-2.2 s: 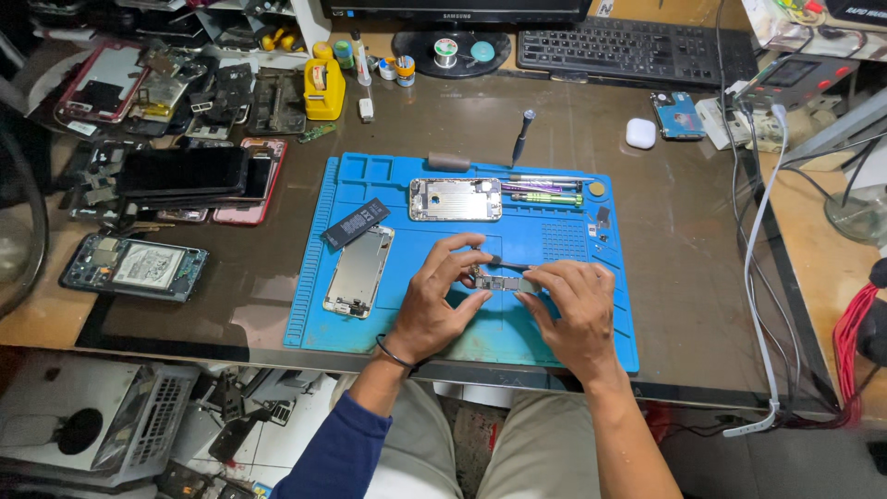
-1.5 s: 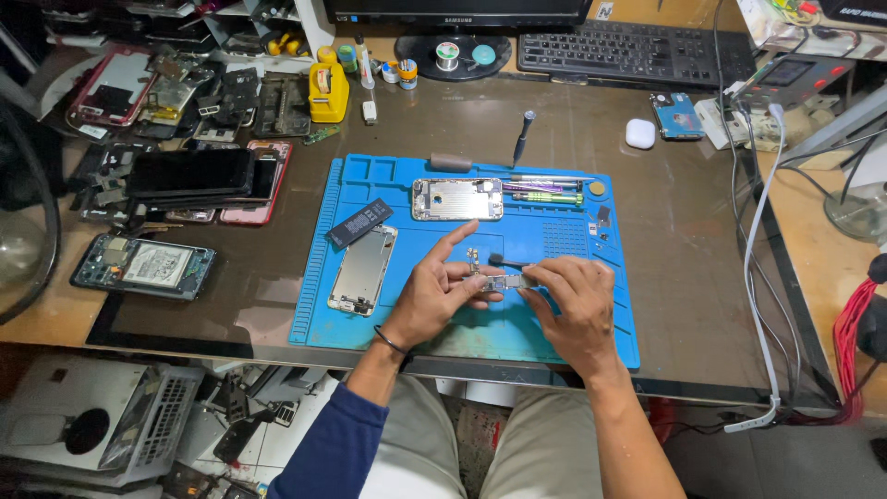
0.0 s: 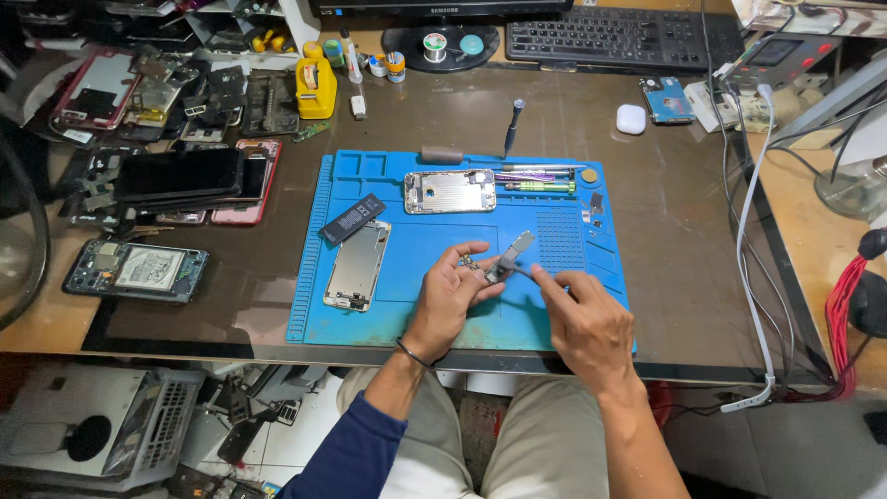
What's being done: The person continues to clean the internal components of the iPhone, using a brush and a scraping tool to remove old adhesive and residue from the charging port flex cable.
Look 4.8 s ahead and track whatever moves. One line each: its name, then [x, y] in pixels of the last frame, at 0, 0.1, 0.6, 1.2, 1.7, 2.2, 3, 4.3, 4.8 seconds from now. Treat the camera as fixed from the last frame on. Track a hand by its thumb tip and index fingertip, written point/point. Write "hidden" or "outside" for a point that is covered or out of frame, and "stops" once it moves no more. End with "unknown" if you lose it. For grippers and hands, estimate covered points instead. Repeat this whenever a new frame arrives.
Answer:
small phone logic board: [504, 259] [507, 261] [510, 265] [513, 283] [517, 279] [523, 282] [520, 289] stops
small dark cleaning brush: [523, 270] [522, 276] [512, 286] [555, 281] [564, 274] [568, 276] [571, 290] stops
left hand: [481, 274]/[486, 245] [482, 274]/[487, 247] [482, 277]/[490, 249] [489, 285]/[498, 249] [504, 300]/[506, 251] [511, 303]/[509, 265] [506, 300]/[507, 280] stops
right hand: [554, 288]/[533, 272] [549, 291]/[527, 278] [543, 299]/[517, 288] [550, 283]/[549, 252] [548, 277]/[543, 270] [553, 279]/[549, 273] [551, 292]/[549, 291] stops

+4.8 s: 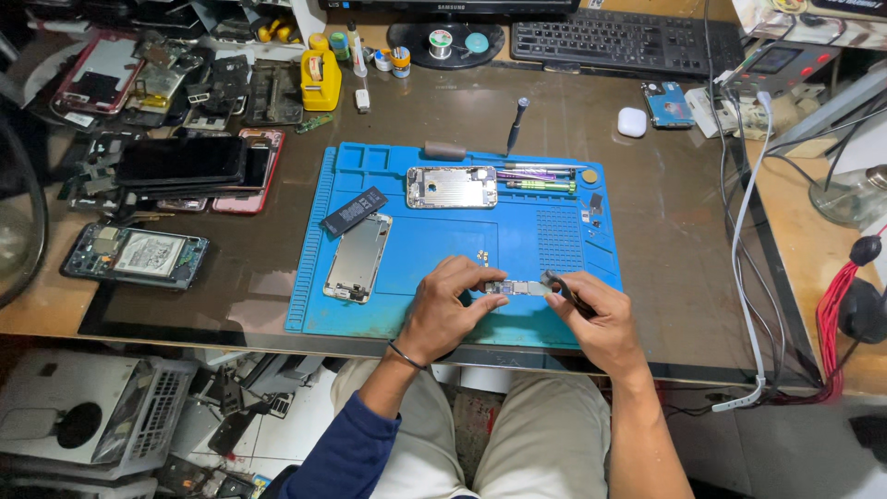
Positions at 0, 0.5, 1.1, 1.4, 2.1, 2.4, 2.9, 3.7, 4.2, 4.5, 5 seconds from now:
small phone logic board: [517, 287] [519, 289] [534, 290] [528, 280] [521, 277] [511, 279] [506, 277] [499, 283] [530, 208] hidden hidden
small dark cleaning brush: [565, 290] [552, 311] [563, 305] [566, 294] [563, 294] [576, 267] [535, 282] [510, 279] [536, 200] [466, 191] [478, 198]
silver iPhone rear housing: [452, 186] [452, 186] [452, 186] [452, 186] [452, 186] [452, 186] [452, 186] [452, 186] [452, 186] [456, 188] [463, 209]
left hand: [505, 297]/[508, 276] [505, 288]/[519, 258] [513, 288]/[535, 261] [506, 285]/[517, 268] [501, 286]/[503, 267] [489, 288]/[497, 273] [482, 282]/[481, 275] [481, 286]/[481, 278] [470, 267]/[466, 237] [464, 264]/[459, 236] [449, 255]/[445, 234]
right hand: [551, 290]/[544, 289] [535, 314]/[534, 297] [548, 302]/[540, 283] [552, 289]/[547, 275] [552, 293]/[545, 278] [564, 279]/[565, 247] [565, 292]/[547, 286] [516, 287]/[518, 279] [548, 212]/[553, 200] [482, 208]/[473, 164] [500, 197]/[482, 167]

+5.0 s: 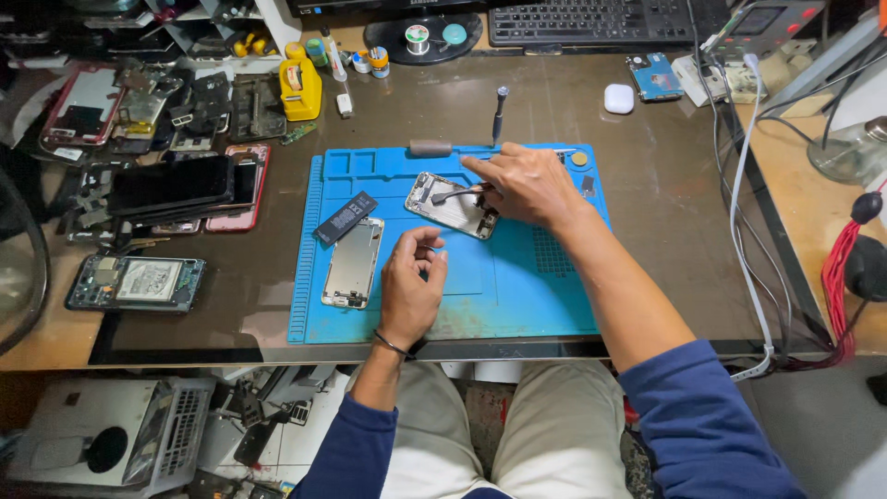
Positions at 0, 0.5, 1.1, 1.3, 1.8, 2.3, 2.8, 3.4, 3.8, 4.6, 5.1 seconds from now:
small dark cleaning brush: [467, 193] [456, 203] [510, 257] [541, 245] [533, 261] [534, 259] stops
silver iPhone rear housing: [452, 205] [455, 202] [497, 260] stops
black phone battery: [345, 218] [345, 218] [345, 218] [345, 218] [345, 218] [352, 211] [451, 213] [469, 209] [442, 189] [432, 187] [432, 187]
white iPhone screen assembly with metal backplate: [353, 262] [353, 262] [353, 262] [353, 262] [353, 262] [353, 262] [353, 262] [353, 262] [353, 262] [354, 256] [421, 207]
left hand: [441, 253]/[436, 232] [412, 255]/[407, 228] [413, 253]/[418, 233] [441, 260]/[447, 240] [462, 250]/[462, 243] [357, 224]/[352, 203] [451, 227]/[451, 211] [462, 224]/[458, 196] [439, 204]/[437, 183] [375, 273]/[341, 241] [426, 232]/[418, 188]
right hand: [489, 189]/[468, 161] [460, 231]/[461, 193] [518, 281]/[510, 235] [553, 256]/[545, 235] [537, 267]/[532, 244] [538, 264]/[531, 246] [539, 263]/[533, 243] [537, 260]/[536, 240] [543, 261]/[538, 242] [536, 265]/[531, 245] [531, 267]/[532, 244]

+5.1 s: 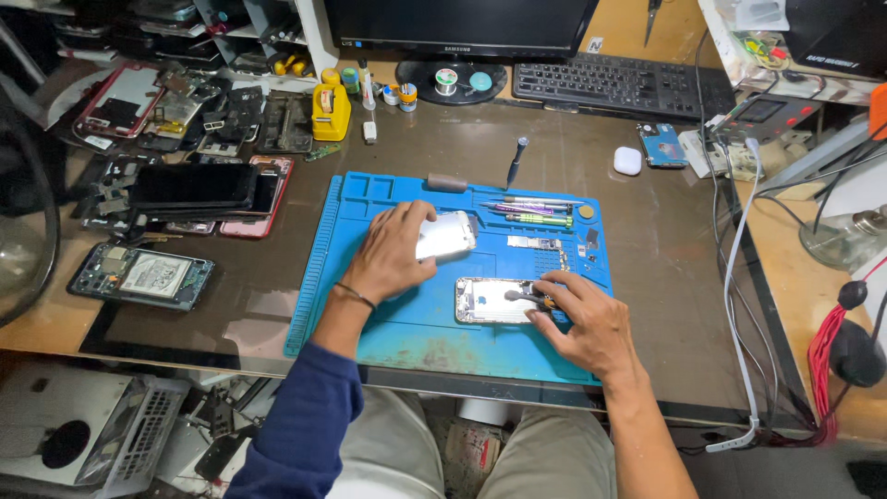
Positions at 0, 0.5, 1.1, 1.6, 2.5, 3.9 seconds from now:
small dark cleaning brush: [536, 297] [536, 298] [536, 299] [535, 305] [546, 263] [527, 250]
white iPhone screen assembly with metal backplate: [434, 238] [418, 207] [383, 236] [373, 254] stops
left hand: [434, 263]/[432, 220] [412, 229]/[416, 196] [387, 258]/[371, 232] [473, 316]/[464, 270] [465, 318]/[460, 265] [470, 343]/[479, 282]
right hand: [532, 310]/[535, 288] [528, 315]/[535, 289] [524, 322]/[534, 287] [529, 312]/[537, 284] [566, 281]/[561, 267] [559, 270]/[548, 261]

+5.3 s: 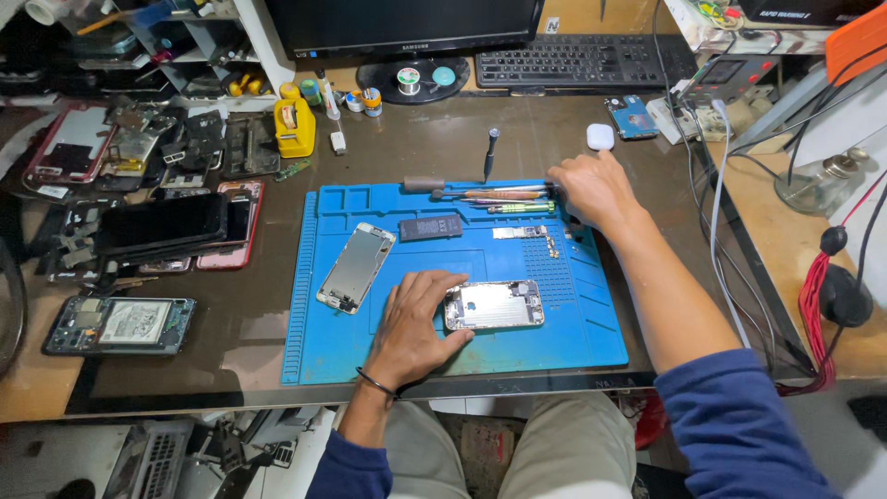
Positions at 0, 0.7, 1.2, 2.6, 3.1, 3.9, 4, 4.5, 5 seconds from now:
thin metal scraping tool: hidden hidden hidden [602, 256] [549, 273] [552, 262] [551, 262] [545, 267] [523, 268]
left hand: [467, 338]/[466, 279] [466, 337]/[467, 279] [464, 338]/[467, 279] [499, 282]/[501, 275] [504, 281]/[501, 274] [494, 281]/[500, 283] [496, 284]/[499, 285] [488, 292]/[502, 280] [487, 296]/[501, 281]
right hand: [567, 183]/[557, 183] [558, 200]/[554, 193] [553, 199]/[553, 191] [664, 221]/[642, 220] [547, 274]/[571, 242] [550, 251]/[572, 230] [550, 254]/[572, 231] [536, 265]/[556, 244] [521, 271]/[516, 242]

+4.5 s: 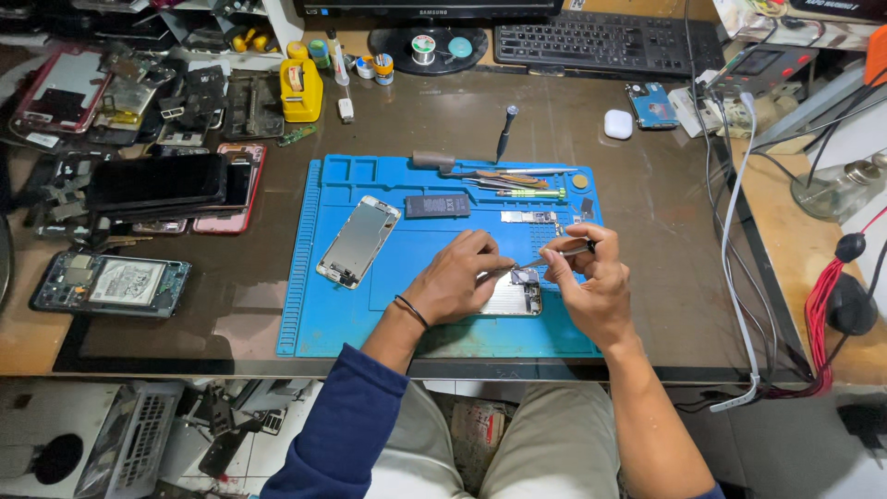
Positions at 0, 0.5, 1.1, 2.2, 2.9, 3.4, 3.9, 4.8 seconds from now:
thin metal scraping tool: [557, 256] [536, 256] [521, 254] [527, 252] [534, 248] [535, 253] [538, 253] [555, 255]
right hand: [549, 253]/[571, 233] [533, 258]/[531, 228] [520, 244]/[525, 232] [524, 236]/[513, 225] [537, 245]/[526, 217] [532, 239]/[533, 221] [537, 246]/[537, 221] [561, 241]/[575, 216]

